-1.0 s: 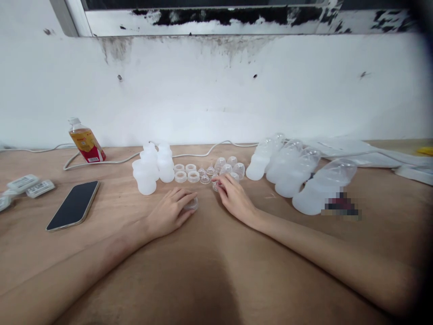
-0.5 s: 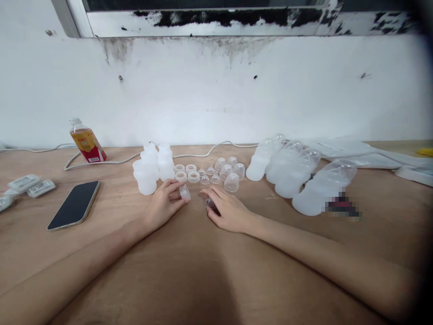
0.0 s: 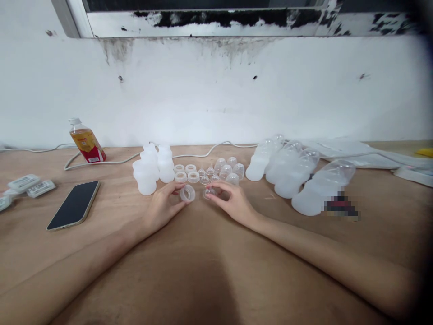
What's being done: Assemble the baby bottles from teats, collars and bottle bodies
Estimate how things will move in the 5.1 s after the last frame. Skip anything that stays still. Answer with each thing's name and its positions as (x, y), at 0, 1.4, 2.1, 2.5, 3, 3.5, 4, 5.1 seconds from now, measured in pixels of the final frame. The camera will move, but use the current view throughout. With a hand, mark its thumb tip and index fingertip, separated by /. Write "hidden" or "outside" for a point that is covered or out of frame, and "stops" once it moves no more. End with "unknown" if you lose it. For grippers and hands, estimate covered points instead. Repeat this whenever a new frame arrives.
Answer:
translucent screw collar: (187, 193) (197, 198) (199, 201) (197, 201) (195, 199) (196, 198) (197, 202) (198, 207)
clear silicone teat: (208, 192) (200, 197) (200, 198) (197, 198) (195, 198) (196, 195) (197, 198) (197, 202)
left hand: (188, 201)/(187, 187) (198, 207)/(199, 190) (194, 202)/(196, 201) (192, 204)/(194, 201) (191, 205)/(192, 201) (194, 197)/(193, 195) (194, 199)/(194, 199) (194, 202)/(193, 202)
right hand: (209, 195)/(205, 187) (204, 195)/(198, 184) (202, 203)/(193, 196) (200, 205)/(192, 198) (201, 204)/(194, 191) (200, 197)/(192, 192) (200, 199)/(197, 198) (201, 202)/(198, 202)

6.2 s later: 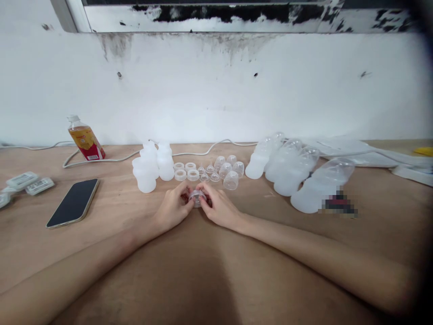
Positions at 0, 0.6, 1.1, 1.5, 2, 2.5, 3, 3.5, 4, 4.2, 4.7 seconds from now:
translucent screw collar: (197, 199) (196, 197) (197, 195) (197, 198) (204, 183) (206, 182) (205, 177) (204, 176) (204, 187) (204, 191) (204, 191)
clear silicone teat: (197, 195) (196, 194) (197, 192) (197, 194) (204, 183) (206, 181) (207, 171) (209, 173) (210, 186) (210, 190) (210, 190)
frosted bottle body: (144, 176) (144, 176) (144, 176) (144, 176) (146, 170) (176, 186) (177, 184) (180, 183) (184, 192) stops
left hand: (193, 198)/(193, 197) (193, 199)/(193, 195) (194, 194)/(194, 192) (193, 196)/(193, 194) (165, 166)/(140, 144) (183, 190)/(177, 174) (184, 194)/(181, 177) (184, 194)/(180, 178) (187, 202)/(187, 181) stops
right hand: (201, 198)/(196, 194) (200, 201)/(195, 193) (200, 196)/(197, 190) (200, 196)/(195, 193) (201, 186)/(199, 176) (209, 175)/(203, 174) (210, 177)/(210, 170) (209, 181)/(209, 175) (205, 197)/(201, 178) (203, 191)/(204, 190) (203, 188)/(202, 191)

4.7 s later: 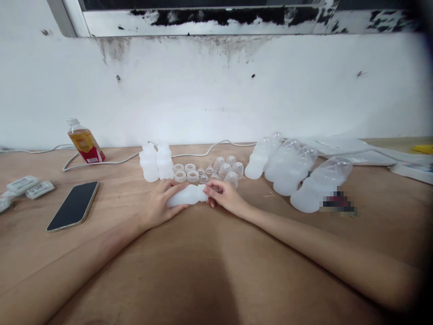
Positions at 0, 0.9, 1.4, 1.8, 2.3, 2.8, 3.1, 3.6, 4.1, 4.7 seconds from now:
translucent screw collar: (204, 192) (202, 188) (203, 194) (203, 194) (197, 180) (192, 173) (194, 177) (195, 177) (198, 183) (201, 187)
clear silicone teat: (210, 191) (208, 188) (206, 184) (205, 181) (203, 177) (198, 169) (200, 174) (202, 175) (205, 181) (208, 185)
frosted bottle body: (185, 196) (183, 192) (186, 195) (187, 196) (180, 187) (176, 183) (178, 185) (179, 186) (181, 191) (183, 194)
clear dome cap: (231, 180) (231, 180) (231, 180) (231, 180) (211, 192) (213, 176) (214, 177) (209, 178) (209, 180) (210, 185)
left hand: (186, 204)/(188, 185) (186, 201)/(186, 181) (183, 204)/(190, 186) (185, 204)/(190, 185) (184, 196)/(182, 179) (180, 190)/(176, 176) (182, 193)/(179, 179) (183, 194)/(180, 179) (185, 198)/(183, 181) (186, 204)/(185, 184)
right hand: (203, 189)/(202, 192) (203, 197)/(198, 180) (201, 187)/(205, 194) (203, 183)/(209, 196) (209, 191)/(207, 182) (220, 174)/(216, 169) (221, 172)/(217, 170) (217, 174)/(215, 173) (216, 177)/(213, 174) (207, 191)/(205, 179)

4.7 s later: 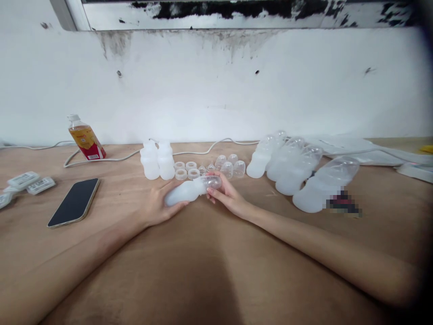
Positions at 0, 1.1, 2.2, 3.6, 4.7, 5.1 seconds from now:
translucent screw collar: (202, 185) (258, 166) hidden (272, 149) stops
clear silicone teat: (209, 183) (264, 158) hidden (276, 142) stops
frosted bottle body: (183, 192) (247, 186) (267, 169) stops
clear dome cap: (212, 183) (264, 157) hidden (277, 140) stops
translucent screw collar: (194, 173) (194, 173) (194, 173) (193, 174) (189, 194) (186, 186)
clear silicone teat: (205, 176) (205, 176) (205, 176) (205, 176) (203, 194) (205, 185)
left hand: (186, 202)/(186, 182) (189, 193)/(189, 185) (191, 199)/(193, 190) (195, 191)/(197, 180) (193, 199)/(194, 185) (190, 192)/(186, 181)
right hand: (208, 189)/(206, 178) (252, 168)/(255, 158) (255, 148)/(268, 133) (203, 183)/(204, 170) (203, 198)/(200, 191) (207, 188)/(203, 182)

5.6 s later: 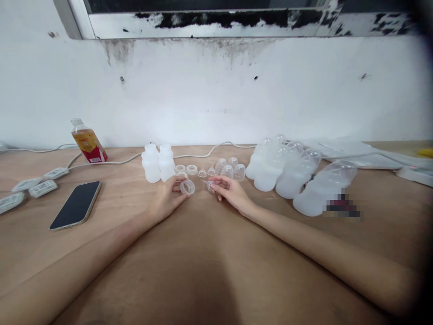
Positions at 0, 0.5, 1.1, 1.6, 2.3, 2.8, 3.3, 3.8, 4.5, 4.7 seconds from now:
translucent screw collar: (187, 187) (189, 190) (193, 193) (198, 193) (199, 198) stops
clear silicone teat: (211, 186) (210, 186) (197, 192) (198, 192) stops
left hand: (190, 194)/(188, 180) (192, 196)/(188, 185) (196, 201)/(192, 189) (199, 204)/(199, 189) (195, 197)/(194, 198) (196, 196)/(194, 197) (196, 199)/(193, 198) (200, 203)/(197, 199) stops
right hand: (210, 186)/(209, 180) (210, 186)/(212, 179) (206, 198)/(192, 196) (202, 194)/(196, 180) (203, 195)/(199, 193) (203, 196)/(199, 195) (204, 200)/(198, 193) (204, 203)/(196, 194) stops

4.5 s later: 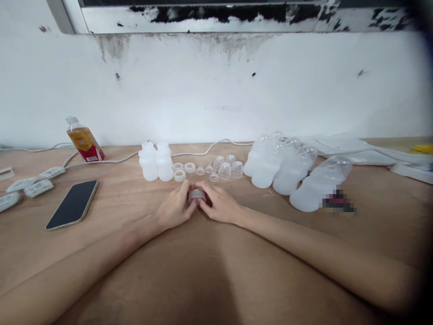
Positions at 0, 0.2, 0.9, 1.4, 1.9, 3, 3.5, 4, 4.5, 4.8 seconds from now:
translucent screw collar: (197, 196) (196, 196) (198, 194) (200, 198) (198, 200) (209, 176) (209, 173) (206, 174) (205, 181) (205, 187)
clear silicone teat: (197, 193) (196, 193) (198, 191) (200, 194) (198, 195) (210, 175) (211, 169) (211, 171) (212, 180) (213, 185)
frosted bottle body: (164, 165) (164, 165) (164, 165) (164, 165) (164, 165) (185, 182) (185, 181) (189, 184) (185, 189) (183, 193)
left hand: (195, 201)/(196, 193) (196, 202)/(196, 194) (194, 198)/(196, 191) (195, 197)/(197, 194) (196, 196)/(196, 195) (190, 187)/(182, 165) (190, 190)/(184, 176) (191, 193)/(186, 179) (188, 189)/(188, 186) (184, 183)/(189, 195)
right hand: (202, 201)/(192, 188) (200, 202)/(192, 190) (202, 197)/(195, 188) (202, 196)/(199, 194) (201, 196)/(198, 195) (213, 169)/(210, 170) (214, 173)/(214, 170) (211, 178)/(208, 171) (207, 192)/(206, 174) (209, 191)/(205, 181)

